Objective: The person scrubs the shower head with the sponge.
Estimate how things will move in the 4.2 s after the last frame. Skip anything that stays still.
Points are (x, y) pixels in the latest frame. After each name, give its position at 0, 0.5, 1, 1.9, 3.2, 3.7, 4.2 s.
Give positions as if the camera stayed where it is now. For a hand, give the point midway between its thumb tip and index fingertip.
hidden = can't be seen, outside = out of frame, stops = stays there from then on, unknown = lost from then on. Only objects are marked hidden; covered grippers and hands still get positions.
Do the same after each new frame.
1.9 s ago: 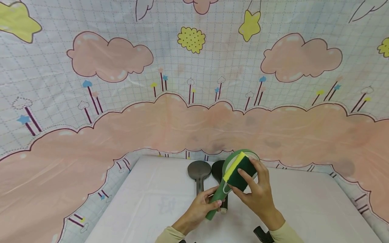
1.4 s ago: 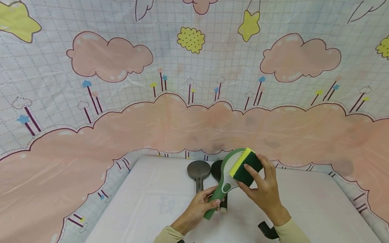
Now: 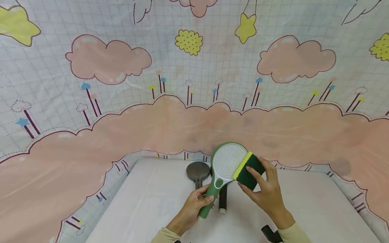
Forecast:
yellow and green sponge: (249, 171) (247, 171) (240, 175) (240, 173) (243, 169) (251, 166) (252, 168)
right hand: (240, 176) (237, 177) (231, 181) (230, 179) (233, 174) (242, 170) (241, 171)

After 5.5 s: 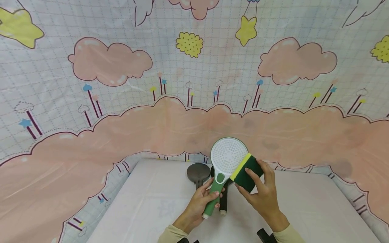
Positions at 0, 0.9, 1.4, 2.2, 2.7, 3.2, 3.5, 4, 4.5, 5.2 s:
yellow and green sponge: (247, 172) (248, 170) (237, 177) (244, 172) (238, 178) (239, 177) (241, 175) (247, 169) (242, 172) (234, 179)
left hand: (216, 184) (217, 186) (215, 185) (218, 188) (217, 187) (215, 188) (213, 190) (214, 193) (218, 190) (215, 184)
right hand: (238, 177) (239, 177) (229, 184) (235, 178) (229, 184) (230, 183) (233, 182) (238, 176) (235, 178) (227, 183)

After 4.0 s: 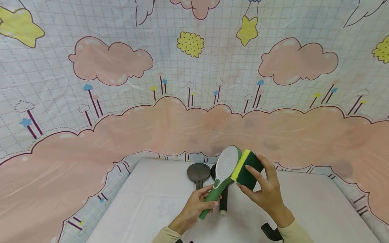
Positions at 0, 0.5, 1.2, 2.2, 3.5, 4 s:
green shower head: (222, 177) (225, 175) (223, 171) (221, 170) (216, 169) (218, 169)
yellow and green sponge: (247, 169) (243, 172) (235, 179) (231, 185) (226, 199) (229, 189)
left hand: (214, 193) (218, 190) (216, 184) stops
right hand: (239, 176) (235, 178) (227, 183) (223, 191) (218, 207) (220, 196)

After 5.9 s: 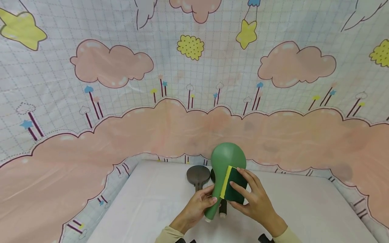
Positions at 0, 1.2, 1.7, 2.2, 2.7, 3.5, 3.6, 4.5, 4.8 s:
yellow and green sponge: (234, 185) (240, 179) (236, 185) (245, 180) (247, 178) (243, 180) (245, 179) (234, 185) (240, 181)
left hand: (216, 191) (214, 194) (214, 194) (212, 200) (212, 202) (209, 202) (208, 202) (207, 199) (207, 199)
right hand: (225, 192) (231, 185) (227, 192) (236, 186) (239, 184) (236, 187) (238, 184) (228, 192) (234, 188)

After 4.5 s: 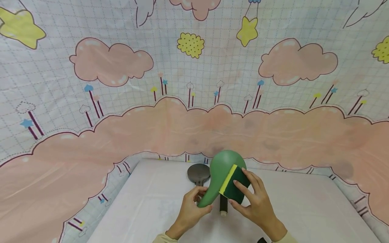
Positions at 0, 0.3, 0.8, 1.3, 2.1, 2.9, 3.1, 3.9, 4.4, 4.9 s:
yellow and green sponge: (235, 184) (241, 179) (249, 175) (245, 175) (234, 186) (225, 197) (223, 201) (232, 189) (238, 183) (246, 181)
left hand: (208, 198) (207, 197) (209, 194) (214, 188) (212, 182) (211, 179) (211, 179) (212, 183) (215, 186) (209, 191)
right hand: (228, 191) (234, 186) (242, 180) (238, 182) (226, 194) (218, 206) (216, 209) (226, 197) (232, 192) (240, 188)

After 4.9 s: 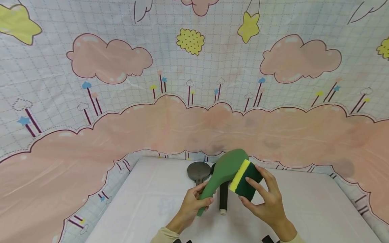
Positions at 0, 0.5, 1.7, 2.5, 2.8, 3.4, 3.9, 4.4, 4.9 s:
green shower head: (223, 175) (222, 179) (225, 181) (228, 180) (228, 178) (229, 173) (226, 170) (223, 167) (224, 167)
yellow and green sponge: (246, 180) (255, 179) (254, 175) (242, 174) (239, 177) (235, 180) (231, 185) (225, 194) (223, 198)
left hand: (209, 190) (206, 196) (211, 195) (216, 191) (219, 190) (217, 186) (216, 184) (215, 180) (213, 180)
right hand: (239, 188) (249, 185) (250, 180) (236, 183) (233, 184) (229, 187) (224, 192) (219, 201) (216, 206)

